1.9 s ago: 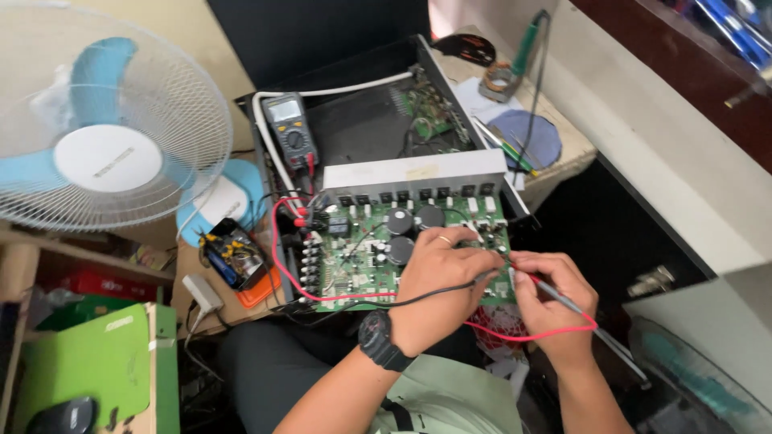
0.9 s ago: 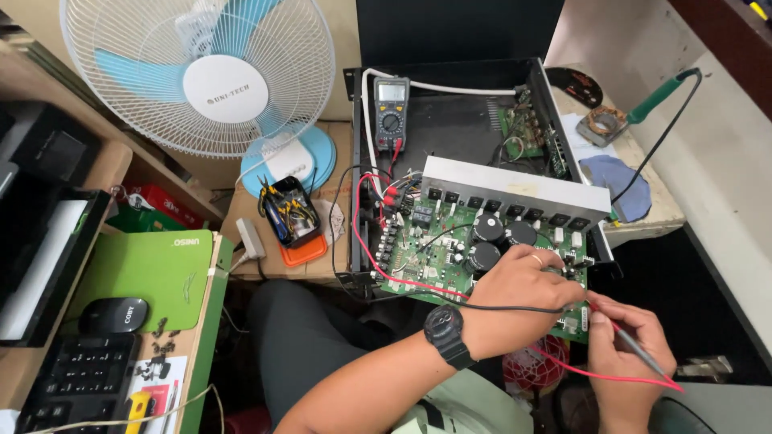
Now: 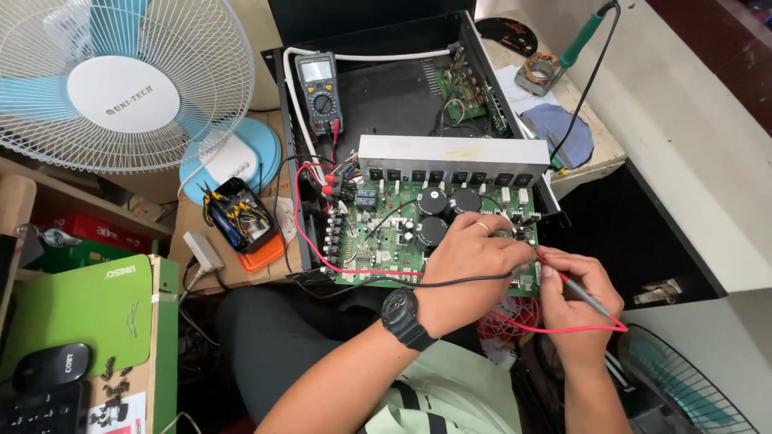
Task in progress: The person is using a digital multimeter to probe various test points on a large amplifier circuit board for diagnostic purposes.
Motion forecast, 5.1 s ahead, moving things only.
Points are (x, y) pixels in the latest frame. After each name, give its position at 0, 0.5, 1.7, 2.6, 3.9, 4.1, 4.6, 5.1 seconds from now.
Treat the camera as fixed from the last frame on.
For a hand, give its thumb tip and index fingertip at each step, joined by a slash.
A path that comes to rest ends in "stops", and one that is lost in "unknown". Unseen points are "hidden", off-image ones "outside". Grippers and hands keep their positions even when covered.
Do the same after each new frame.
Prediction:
red-tipped multimeter probe with red lead: (578, 289) (576, 287) (582, 290) (584, 285) (517, 279) (512, 279) (512, 279) (507, 265)
black-tipped multimeter probe with black lead: (520, 269) (519, 268) (512, 273) (514, 274) hidden hidden (567, 305) (591, 283)
left hand: (502, 263)/(514, 269) (497, 261)/(515, 270) (523, 263)/(527, 264) (528, 261)/(532, 262) (540, 291)/(551, 261) (542, 295)/(520, 321) (543, 289)/(545, 264) (525, 268)/(531, 256)
right hand: (551, 266)/(547, 264) (551, 265)/(547, 262) (549, 265)/(549, 266) (553, 268)/(569, 254) (544, 283)/(550, 272) (549, 286)/(529, 276) (567, 283)/(557, 274) (564, 264)/(574, 269)

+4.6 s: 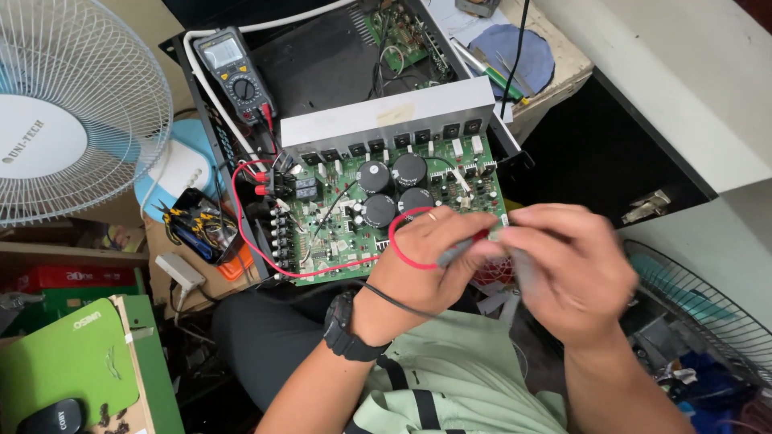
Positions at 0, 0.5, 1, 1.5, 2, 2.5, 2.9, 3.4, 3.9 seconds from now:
red-tipped multimeter probe with red lead: (461, 247) (458, 229) (474, 244) (473, 241) (474, 242) (472, 240) (474, 241) (431, 254) (181, 368)
black-tipped multimeter probe with black lead: (521, 265) (557, 224) (556, 227) (554, 226) (555, 226) (555, 227) (556, 228) (560, 242) (456, 303)
left hand: (494, 252)/(494, 223) (479, 228)/(482, 214) (492, 227)/(495, 223) (488, 225)/(492, 223) (487, 226)/(492, 225) (488, 227)/(492, 226) (486, 228)/(491, 227) (457, 253)/(463, 242) (212, 324)/(210, 318)
right hand: (518, 241)/(506, 232) (527, 210)/(537, 213) (521, 207)/(527, 213) (520, 208)/(525, 213) (521, 209)/(526, 216) (522, 210)/(528, 216) (522, 211)/(526, 218) (530, 224)/(534, 222) (427, 290)/(424, 278)

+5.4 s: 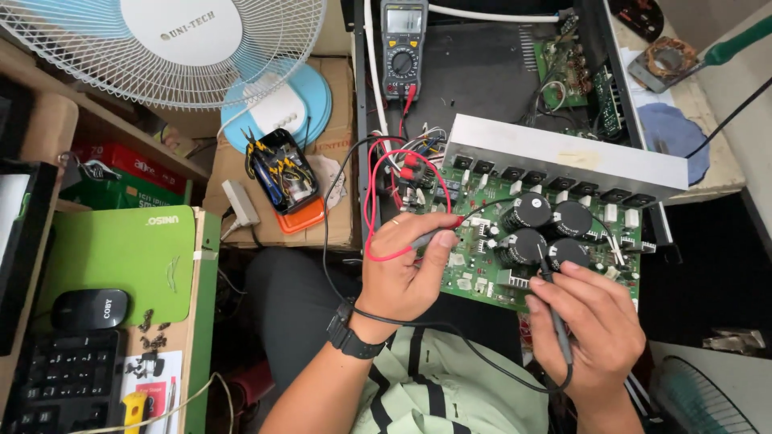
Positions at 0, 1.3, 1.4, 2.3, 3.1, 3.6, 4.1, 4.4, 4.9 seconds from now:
red-tipped multimeter probe with red lead: (437, 233) (438, 236) (438, 236) (447, 224) (451, 213) (461, 216) stops
black-tipped multimeter probe with black lead: (555, 311) (554, 311) (554, 312) (602, 311) (533, 177) (531, 191) (533, 187) (522, 171) (507, 168)
left hand: (448, 236)/(456, 225) (449, 236)/(457, 228) (450, 237)/(458, 227) (456, 232)/(461, 209) (462, 216)/(469, 203) (468, 219)/(474, 207) stops
right hand: (535, 291)/(536, 286) (537, 291)/(534, 286) (537, 291)/(534, 286) (587, 303)/(592, 280) (514, 188)/(501, 172) (516, 200)/(500, 189) (516, 194)/(501, 183) (513, 187)/(508, 170) (498, 180)/(496, 173)

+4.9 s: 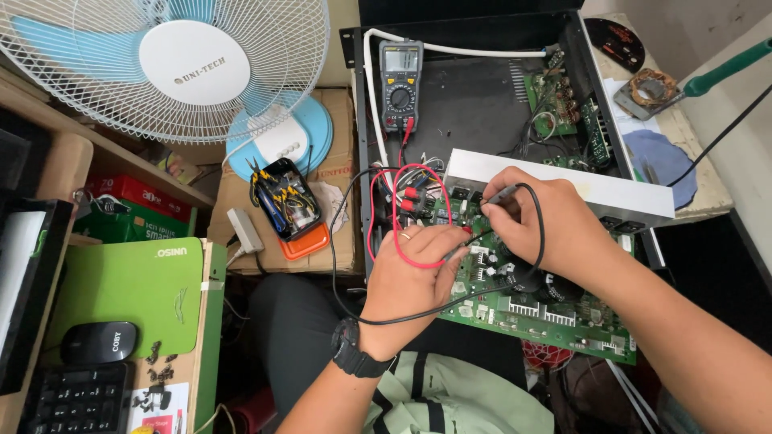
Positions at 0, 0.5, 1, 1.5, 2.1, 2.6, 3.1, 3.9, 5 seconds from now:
red-tipped multimeter probe with red lead: (456, 246) (456, 245) (456, 248) (458, 248) (450, 254) (445, 259) (446, 256) (442, 250) (445, 241)
black-tipped multimeter probe with black lead: (499, 197) (494, 199) (487, 197) (490, 201) (494, 176) hidden hidden hidden (554, 263)
left hand: (464, 248)/(469, 239) (463, 249)/(469, 240) (465, 250)/(471, 243) (465, 250)/(472, 243) (460, 255)/(468, 249) (453, 256)/(453, 252) (449, 251)/(450, 250) (447, 246)/(452, 242) (444, 247)/(460, 235)
right hand: (491, 209)/(489, 202) (491, 212)/(489, 205) (485, 210)/(487, 208) (485, 214)/(488, 205) (481, 176)/(482, 184) (404, 88)/(396, 90) (410, 96)/(396, 100) (405, 107)/(403, 118) (603, 238)/(556, 229)

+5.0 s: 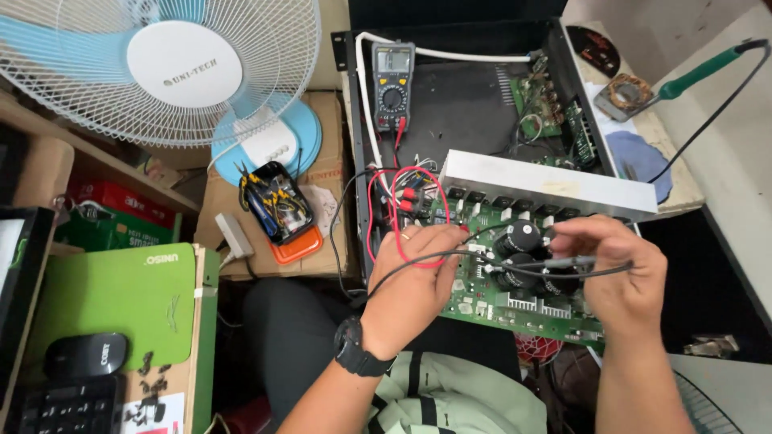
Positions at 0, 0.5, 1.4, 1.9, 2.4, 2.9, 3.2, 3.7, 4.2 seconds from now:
black-tipped multimeter probe with black lead: (561, 263) (555, 252) (524, 216) (519, 213) (506, 210) (504, 206) (506, 204) stops
left hand: (453, 251)/(468, 238) (460, 251)/(471, 242) (459, 246)/(478, 231) (468, 242)/(480, 230) (465, 244)/(480, 233) (468, 244)/(479, 234) (470, 241)/(482, 236) (453, 256)/(479, 232) (448, 253)/(469, 243)
right hand: (610, 238)/(560, 230) (542, 265)/(542, 252) (519, 223)/(510, 217) (510, 209)/(506, 215) (502, 205)/(498, 210) (496, 206)/(492, 209) (494, 207)/(492, 208) (500, 214)/(496, 208) (500, 211)/(493, 206)

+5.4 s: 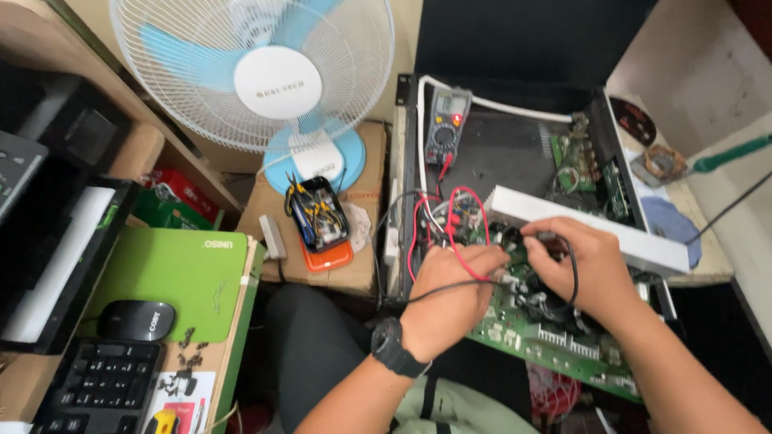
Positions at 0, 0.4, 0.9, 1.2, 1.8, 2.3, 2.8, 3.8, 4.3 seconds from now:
red-tipped multimeter probe with red lead: (492, 271) (496, 269) (501, 267) (518, 262) (516, 260) (516, 261) (518, 262) (520, 268) (515, 264)
black-tipped multimeter probe with black lead: (546, 236) (560, 238) (587, 249) (586, 248) (585, 250) (583, 251) (584, 251) (585, 254) (618, 260)
left hand: (488, 275)/(510, 268) (502, 268)/(515, 264) (511, 268)/(524, 260) (527, 263)/(539, 256) (525, 264)/(534, 254) (525, 262)/(535, 252) (524, 261)/(537, 253) (515, 273)/(533, 259) (518, 268)/(534, 256)
right hand: (532, 242)/(526, 235) (547, 243)/(543, 235) (569, 250)/(567, 243) (566, 248)/(565, 241) (568, 249)/(563, 243) (568, 250)/(561, 244) (568, 250)/(561, 245) (567, 255)/(561, 248) (597, 255)/(590, 247)

